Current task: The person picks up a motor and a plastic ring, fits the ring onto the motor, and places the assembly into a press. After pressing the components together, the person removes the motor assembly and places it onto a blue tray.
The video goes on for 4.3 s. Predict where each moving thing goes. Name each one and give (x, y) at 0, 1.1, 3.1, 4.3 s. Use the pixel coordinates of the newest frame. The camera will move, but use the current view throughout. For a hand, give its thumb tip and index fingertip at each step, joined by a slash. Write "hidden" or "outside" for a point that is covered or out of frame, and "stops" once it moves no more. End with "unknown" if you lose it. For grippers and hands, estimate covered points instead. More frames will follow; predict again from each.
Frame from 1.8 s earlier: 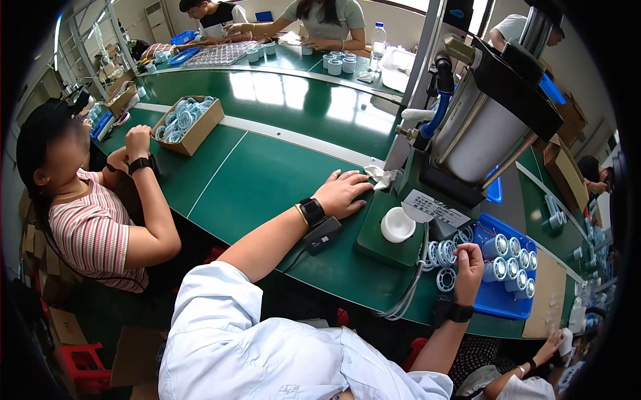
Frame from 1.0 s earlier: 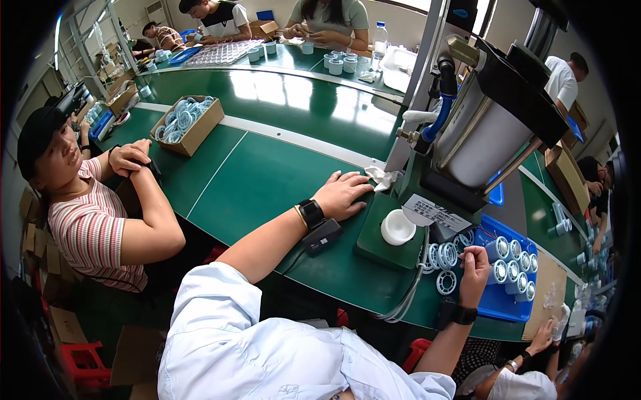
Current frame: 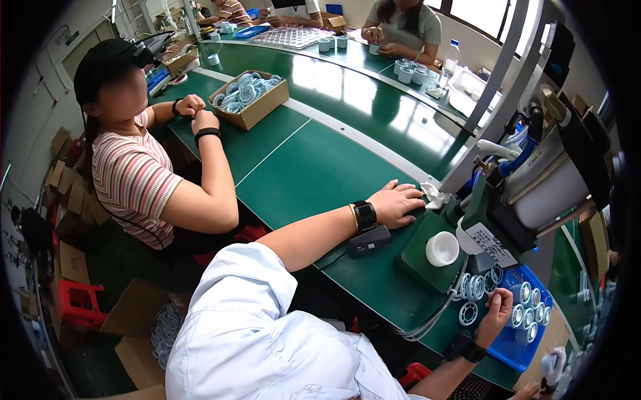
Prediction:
right hand: (498, 293)/(495, 292) (374, 264)/(366, 244) (506, 289)/(504, 285) unknown

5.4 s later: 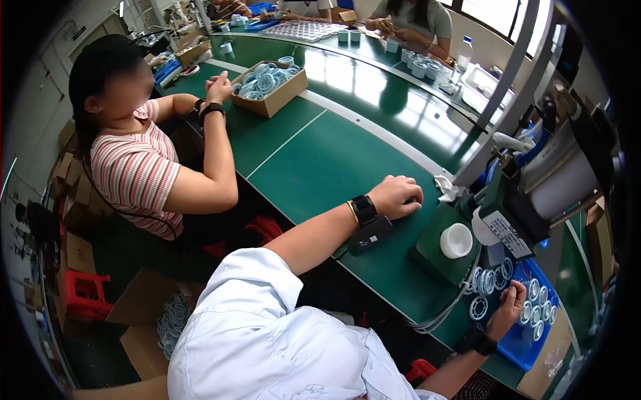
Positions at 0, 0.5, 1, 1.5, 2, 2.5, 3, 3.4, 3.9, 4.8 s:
right hand: (514, 288)/(512, 283) (514, 285)/(512, 281) (514, 285)/(512, 281) (514, 285)/(511, 281) (513, 284)/(511, 280) (411, 273)/(401, 263) (373, 250)/(369, 228) (375, 252)/(370, 230) (489, 275)/(485, 265) (494, 262)/(498, 260)

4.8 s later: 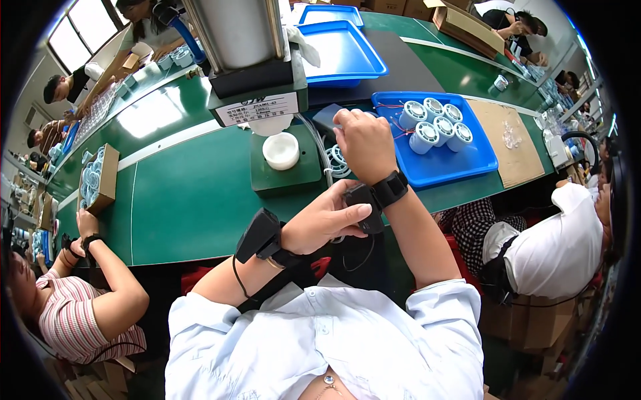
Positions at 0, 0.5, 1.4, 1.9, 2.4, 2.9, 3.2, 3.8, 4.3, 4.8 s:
left hand: (366, 205)/(366, 188) (223, 153)/(223, 153) (245, 151)/(240, 146) (245, 152)/(242, 147) (249, 151)/(245, 147) (250, 152)/(246, 148) (252, 152)/(247, 149) (249, 153)/(245, 149) (248, 157)/(242, 151) (243, 169)/(243, 161)
right hand: (341, 128)/(344, 123) (363, 133)/(366, 130) (374, 133)/(374, 137) (374, 136)/(376, 139) (381, 133)/(381, 137) (382, 131)/(382, 135) (383, 131)/(383, 134) (380, 132)/(381, 134) (377, 143)/(379, 142) (368, 142)/(371, 142)

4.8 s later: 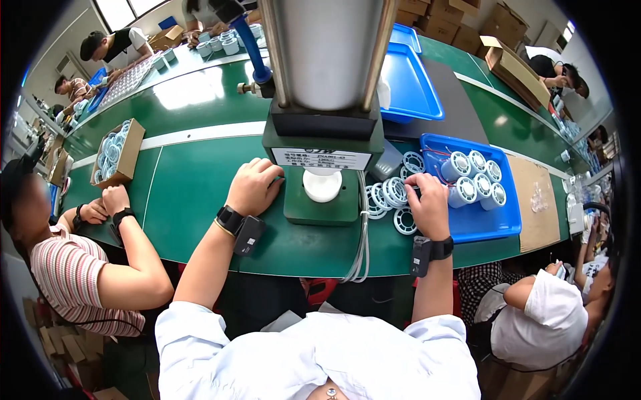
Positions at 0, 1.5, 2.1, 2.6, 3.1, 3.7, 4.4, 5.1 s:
left hand: (278, 183)/(279, 174) (291, 189)/(292, 184) (279, 188)/(281, 183) (341, 235)/(342, 225) (413, 252)/(411, 242) (339, 212)/(334, 204) (300, 154)/(297, 147) (283, 159)/(280, 157)
right hand: (410, 185)/(412, 185) (417, 187)/(419, 188) (410, 187)/(412, 185) (424, 171)/(427, 166) (403, 164)/(406, 156) (396, 182)/(392, 176) (267, 244)/(269, 227) (341, 210)/(329, 198)

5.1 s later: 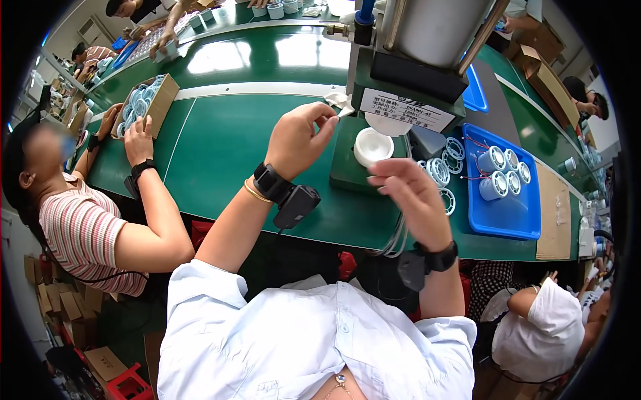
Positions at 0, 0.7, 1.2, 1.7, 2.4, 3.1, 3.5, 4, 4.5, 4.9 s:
left hand: (334, 120)/(331, 118) (314, 126)/(315, 140) (323, 131)/(323, 142) (333, 148)/(331, 145) (327, 149)/(328, 146) (319, 145)/(320, 145) (320, 144)/(321, 144) (326, 145)/(329, 144) (329, 149)/(332, 148) (333, 148)/(334, 149)
right hand: (392, 178)/(378, 165) (457, 161)/(458, 158) (465, 166)/(461, 164) (465, 169)/(462, 169) (467, 169)/(464, 169) (457, 167)/(455, 169) (455, 168)/(455, 167) (456, 170)/(453, 172) (463, 171)/(460, 174) (466, 170)/(463, 175)

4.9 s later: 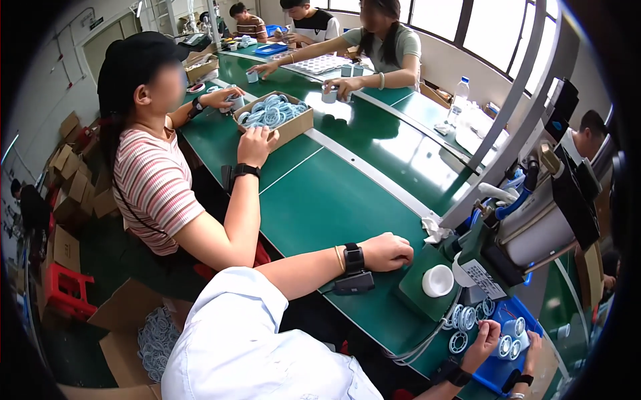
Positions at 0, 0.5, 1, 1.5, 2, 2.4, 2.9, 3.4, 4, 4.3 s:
light blue cylindrical motor: hidden (316, 152) (316, 152) (329, 183) (402, 274) (399, 285) (410, 322) (414, 324) (416, 323) (429, 304)
light blue slotted plastic ring: (458, 342) (458, 342) (458, 342) (458, 342) (458, 342) (450, 346) (406, 323) (405, 325) (405, 324) (411, 302)
left hand: (405, 261)/(405, 262) (403, 264)/(404, 264) (352, 168)/(349, 158) (334, 159)/(325, 171) (368, 272)/(390, 247) (366, 295)/(383, 262) (385, 336)/(408, 310) (386, 335)/(409, 310) (387, 336)/(408, 311) (400, 319)/(419, 289)
right hand: (486, 323)/(482, 326) (487, 323)/(483, 325) (485, 321)/(481, 323) (483, 322)/(480, 321) (451, 346)/(464, 339) (439, 354)/(456, 342) (393, 335)/(414, 310) (389, 335)/(416, 312) (387, 336)/(421, 310) (427, 342)/(461, 318)

